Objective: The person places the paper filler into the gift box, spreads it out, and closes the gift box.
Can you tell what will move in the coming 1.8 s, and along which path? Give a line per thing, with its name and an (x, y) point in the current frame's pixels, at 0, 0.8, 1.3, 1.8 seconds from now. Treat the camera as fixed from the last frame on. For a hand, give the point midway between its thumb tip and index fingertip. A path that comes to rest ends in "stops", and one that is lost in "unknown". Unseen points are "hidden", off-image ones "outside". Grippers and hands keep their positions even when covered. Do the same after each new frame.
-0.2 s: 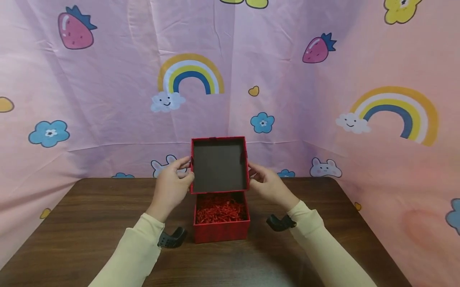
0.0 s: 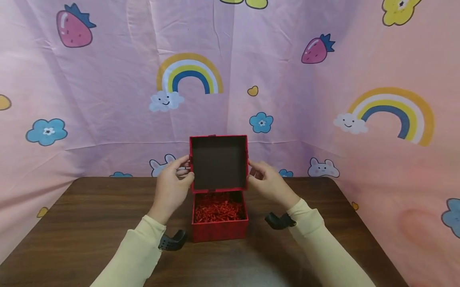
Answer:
red gift box lid with ribbon bow: (218, 163) (225, 168) (222, 183) (218, 196)
left hand: (183, 163) (191, 171) (189, 187) (191, 207)
right hand: (239, 167) (241, 170) (239, 183) (234, 198)

